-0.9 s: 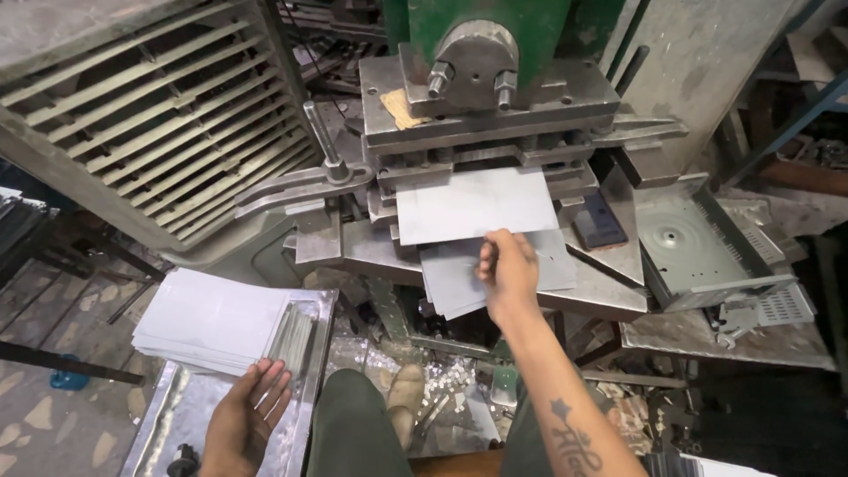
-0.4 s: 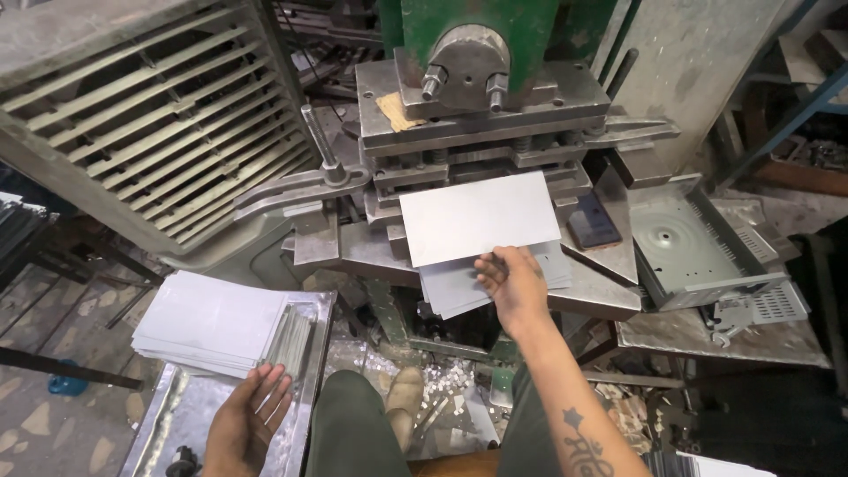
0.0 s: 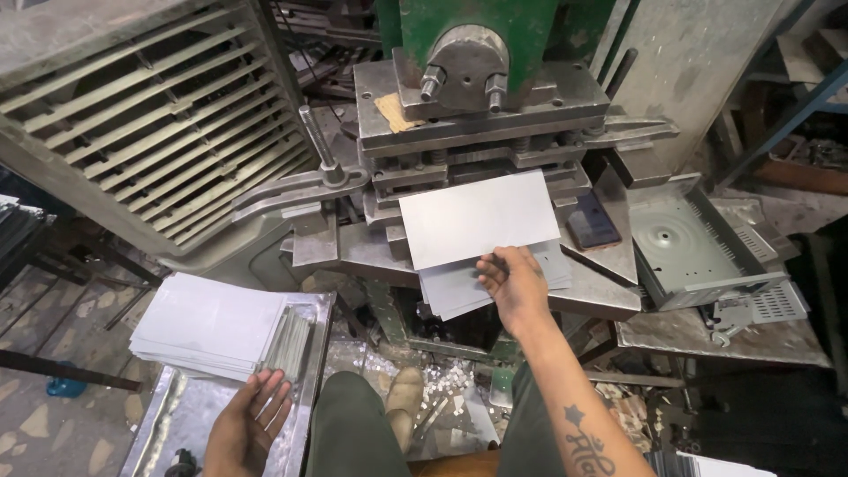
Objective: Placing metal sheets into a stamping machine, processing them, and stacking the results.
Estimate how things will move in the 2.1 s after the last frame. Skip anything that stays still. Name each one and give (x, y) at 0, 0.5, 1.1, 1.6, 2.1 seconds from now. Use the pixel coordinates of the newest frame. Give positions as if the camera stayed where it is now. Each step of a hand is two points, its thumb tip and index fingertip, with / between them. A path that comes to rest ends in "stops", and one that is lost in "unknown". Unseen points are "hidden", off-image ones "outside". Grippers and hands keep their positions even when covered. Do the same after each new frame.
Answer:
rectangular gray metal sheet: (480, 219) (476, 190) (473, 170) (467, 170) hidden
left hand: (250, 381)/(268, 375) (253, 385)/(270, 380) (266, 392)/(282, 386) stops
right hand: (500, 250)/(499, 252) (488, 214)/(484, 213) (462, 182)/(459, 182) (480, 178)/(474, 179) (480, 180)/(473, 180)

